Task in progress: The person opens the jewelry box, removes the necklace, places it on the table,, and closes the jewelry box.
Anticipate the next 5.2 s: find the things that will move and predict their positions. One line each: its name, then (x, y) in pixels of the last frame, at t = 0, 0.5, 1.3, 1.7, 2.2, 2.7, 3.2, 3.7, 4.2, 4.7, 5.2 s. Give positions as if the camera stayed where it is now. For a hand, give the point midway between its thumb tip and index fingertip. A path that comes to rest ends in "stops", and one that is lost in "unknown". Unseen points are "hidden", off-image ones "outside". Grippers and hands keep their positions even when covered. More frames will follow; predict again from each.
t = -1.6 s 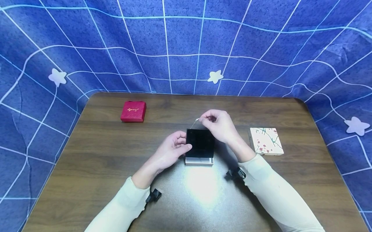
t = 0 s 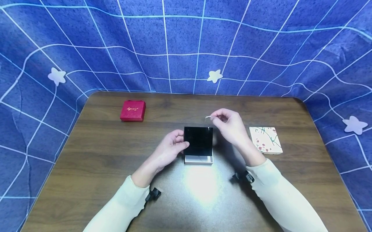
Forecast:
thin silver necklace: (210, 121) (213, 122) (212, 123) (212, 123) (212, 123) (212, 126) (215, 125) (219, 123) (228, 119) (235, 113) (232, 112)
black foam insert: (198, 141) (198, 141) (198, 142) (197, 143) (195, 140) (191, 137) stops
right hand: (208, 117) (211, 117) (208, 119) (208, 118) (209, 118) (214, 119) (218, 117) (227, 110) (239, 101) (245, 97) (242, 92)

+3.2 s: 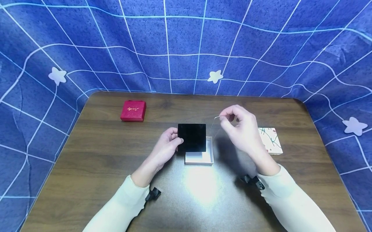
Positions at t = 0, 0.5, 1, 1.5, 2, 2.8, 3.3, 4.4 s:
thin silver necklace: (215, 126) (220, 123) (229, 119) (235, 113) (233, 112) (221, 98) (219, 110) (219, 116)
right hand: (218, 117) (228, 110) (240, 101) (246, 97) (242, 92) (226, 86) (222, 106) (223, 126)

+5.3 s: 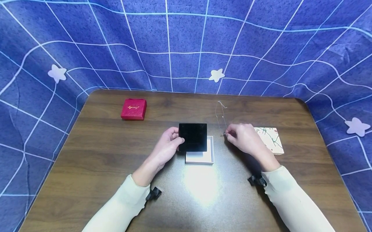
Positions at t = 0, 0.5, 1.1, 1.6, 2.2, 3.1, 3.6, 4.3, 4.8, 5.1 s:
black foam insert: (193, 137) (193, 137) (193, 138) (193, 137) (193, 137) (196, 137) (198, 138) (200, 140) (204, 142) (207, 144)
left hand: (180, 137) (180, 138) (180, 137) (180, 137) (180, 137) (183, 137) (185, 138) (185, 138) (185, 138) (187, 143)
right hand: (223, 134) (223, 138) (222, 141) (222, 142) (220, 138) (208, 137) (205, 139) (208, 142) (212, 144) (214, 146)

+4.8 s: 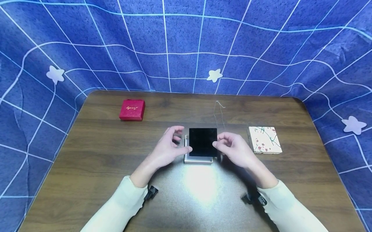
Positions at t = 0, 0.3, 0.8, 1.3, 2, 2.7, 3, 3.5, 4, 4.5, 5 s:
black foam insert: (203, 142) (206, 144) (207, 146) (207, 147) (206, 147) (204, 148) (202, 148) (199, 148) stops
left hand: (184, 138) (185, 143) (184, 147) stops
right hand: (210, 144) (213, 146) (214, 148) (214, 148) (214, 149) (211, 148) (209, 148) (205, 148) (204, 148) (204, 147) (201, 147)

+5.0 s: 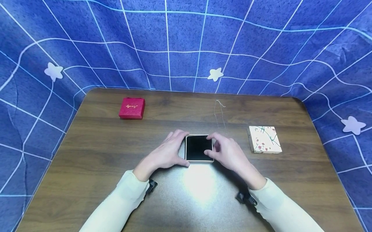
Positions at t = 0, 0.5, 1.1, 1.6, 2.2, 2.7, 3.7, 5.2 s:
white floral box lid: (264, 139) (264, 139) (264, 139) (264, 139) (264, 139) (264, 139) (263, 139) (243, 136)
right hand: (202, 146) (201, 149) (201, 148) (201, 147) (228, 137) (249, 137) (259, 141) (237, 138)

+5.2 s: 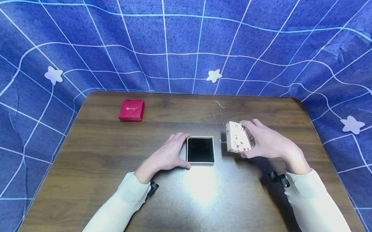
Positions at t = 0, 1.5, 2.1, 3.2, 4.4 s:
white floral box lid: (242, 137) (205, 144) (201, 147) stops
right hand: (236, 139) (200, 146) (196, 148) (195, 149) (205, 151)

